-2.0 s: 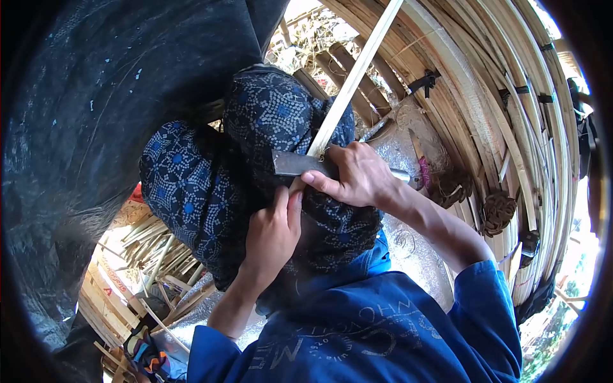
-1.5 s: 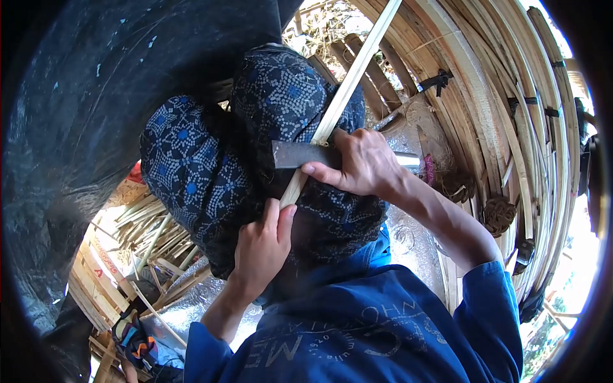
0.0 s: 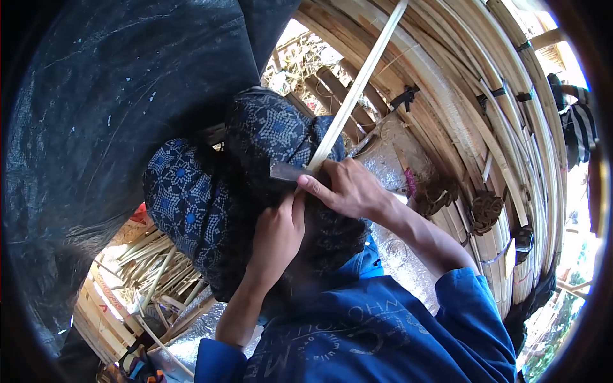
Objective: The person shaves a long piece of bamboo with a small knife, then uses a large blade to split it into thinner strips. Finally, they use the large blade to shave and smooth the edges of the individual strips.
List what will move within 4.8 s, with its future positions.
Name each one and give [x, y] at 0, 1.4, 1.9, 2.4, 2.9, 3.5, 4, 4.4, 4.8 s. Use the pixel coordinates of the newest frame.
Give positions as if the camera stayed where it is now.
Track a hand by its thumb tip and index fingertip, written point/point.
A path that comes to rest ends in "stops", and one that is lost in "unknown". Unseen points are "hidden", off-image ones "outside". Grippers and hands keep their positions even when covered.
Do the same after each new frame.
long pale bamboo strip: [330, 137] [302, 168] [289, 215] [293, 230] [321, 155] [291, 218] [290, 235] [290, 233] [304, 234]
large square-tipped knife: [321, 181] [311, 194] [307, 189] [310, 152] [321, 192] [315, 188] [309, 190] [316, 191] [314, 183]
left hand: [302, 197]/[299, 197] [283, 260]/[278, 269] [276, 305]/[272, 314] [272, 341]/[270, 347] [293, 240]/[289, 251] [264, 326]/[260, 336] [263, 343]/[261, 353] [248, 342]/[245, 352] [262, 363]/[261, 367]
right hand: [301, 180]/[332, 185] [286, 207]/[325, 190] [285, 203]/[322, 187] [303, 149]/[323, 175] [297, 199]/[334, 196] [291, 194]/[332, 192] [288, 201]/[325, 190] [295, 199]/[332, 190] [295, 192]/[327, 186]

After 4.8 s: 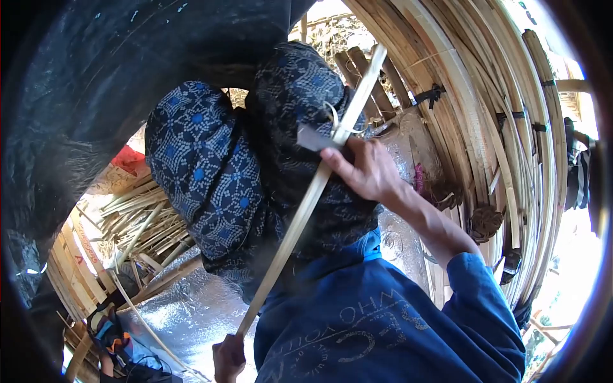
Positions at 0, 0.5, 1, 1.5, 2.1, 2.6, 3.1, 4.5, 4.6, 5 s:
long pale bamboo strip: [306, 208] [303, 215] [339, 144] [331, 143] [339, 137] [337, 131] [326, 139] [327, 120] [325, 117] [329, 111]
large square-tipped knife: [340, 150] [349, 136] [349, 163] [344, 167] [343, 166] [344, 163] [341, 165] [418, 140] [407, 147] [342, 134]
left hand: [240, 341]/[239, 344] [225, 345]/[226, 352] [299, 231]/[293, 243] [297, 234]/[296, 253] [323, 190]/[321, 208] [324, 175]/[323, 196] [316, 198]/[314, 213] [318, 143]/[318, 174] stops
right hand: [322, 153]/[349, 158] [337, 133]/[358, 155] [327, 161]/[361, 168] [321, 178]/[354, 172] [321, 169]/[352, 176] [320, 170]/[353, 169] [316, 181]/[355, 171] [423, 141]/[407, 120] [415, 150]/[393, 130] [353, 150]/[360, 138]

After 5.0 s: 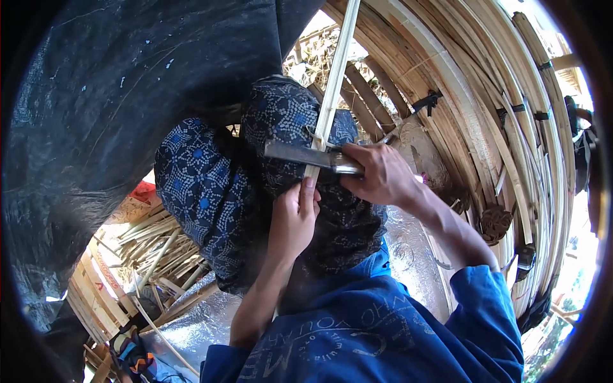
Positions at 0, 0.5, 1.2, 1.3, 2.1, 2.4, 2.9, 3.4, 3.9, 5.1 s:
long pale bamboo strip: [320, 142] [318, 155] [319, 147] [318, 147] [298, 170] [300, 184] [303, 166] [292, 210] [312, 158] [306, 170]
large square-tipped knife: [335, 162] [354, 153] [342, 169] [340, 169] [327, 181] [334, 168] [328, 180] [326, 181] [334, 174] [327, 183]
left hand: [310, 177]/[315, 203] [312, 174]/[316, 201] [312, 177]/[314, 202] [312, 178]/[313, 200] [296, 213]/[299, 226] [298, 204]/[300, 218] [299, 199]/[300, 202] [288, 241]/[291, 250] [308, 184]/[308, 200] [303, 210]/[303, 212]
right hand: [347, 177]/[353, 163] [377, 159]/[371, 155] [362, 177]/[360, 169] [360, 177]/[357, 170] [344, 175]/[346, 169] [349, 178]/[347, 168] [344, 181]/[347, 169] [341, 174]/[342, 169] [349, 185]/[349, 171] [346, 179]/[348, 171]

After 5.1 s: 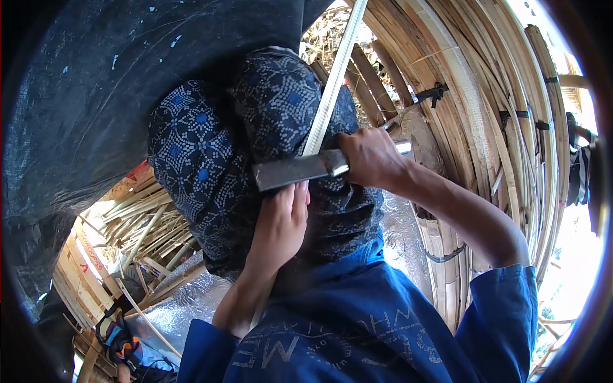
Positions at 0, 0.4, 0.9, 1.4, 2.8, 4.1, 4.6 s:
long pale bamboo strip: [311, 148] [292, 204] [288, 204] [315, 145] [305, 149] [290, 199] [283, 210]
large square-tipped knife: [329, 164] [328, 168] [328, 161] [328, 162] [323, 164] [323, 169] [316, 171]
left hand: [305, 191]/[304, 193] [281, 257]/[283, 269] [264, 304]/[266, 313] [305, 181]/[303, 188] [296, 189]/[298, 198] [285, 234]/[284, 247] [260, 317]/[261, 323]
right hand: [349, 161]/[352, 154] [345, 158]/[346, 153] [346, 156]/[344, 150] [347, 166]/[348, 155] [343, 167]/[340, 153] [342, 164]/[337, 155] [337, 159]/[339, 158]

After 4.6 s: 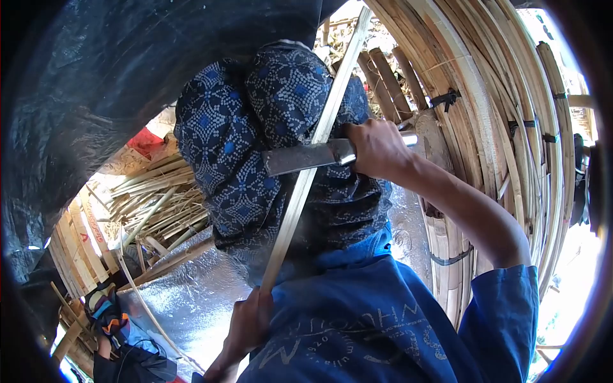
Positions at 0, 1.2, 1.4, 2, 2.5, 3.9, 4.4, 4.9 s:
long pale bamboo strip: [303, 187] [324, 161] [343, 122] [327, 151] [329, 142] [335, 140] [319, 155] [309, 171]
large square-tipped knife: [338, 152] [353, 146] [354, 145] [366, 138] [362, 131] [359, 131] [346, 140] [345, 138]
left hand: [266, 292]/[266, 301] [298, 212]/[295, 227] [332, 151]/[332, 167] [323, 161]/[323, 183] [326, 155]/[325, 179] [333, 155]/[330, 179] [314, 177]/[312, 200] [290, 241]/[289, 257]
right hand: [359, 142]/[360, 142] [372, 150]/[371, 140] [373, 151]/[373, 140] [367, 150]/[374, 130] [374, 142]/[375, 136] [375, 142]/[374, 134] [365, 136]/[365, 135] [363, 133]/[362, 134]

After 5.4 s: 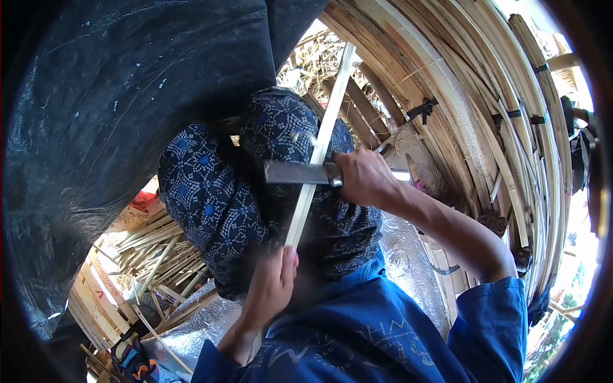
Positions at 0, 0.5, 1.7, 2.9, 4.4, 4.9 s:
long pale bamboo strip: [304, 203] [288, 250] [299, 191] [275, 246] [289, 236] [299, 194]
large square-tipped knife: [332, 174] [320, 177] [330, 175] [321, 173] [331, 167] [339, 171]
left hand: [293, 250]/[294, 265] [279, 344]/[277, 345] [300, 199]/[304, 218] [271, 349]/[268, 355] [284, 299]/[286, 308] [298, 220]/[296, 222]
right hand: [347, 174]/[346, 174] [331, 170]/[329, 171] [342, 174]/[344, 171] [338, 164]/[332, 170] [345, 160]/[339, 163] [353, 169]/[351, 166]

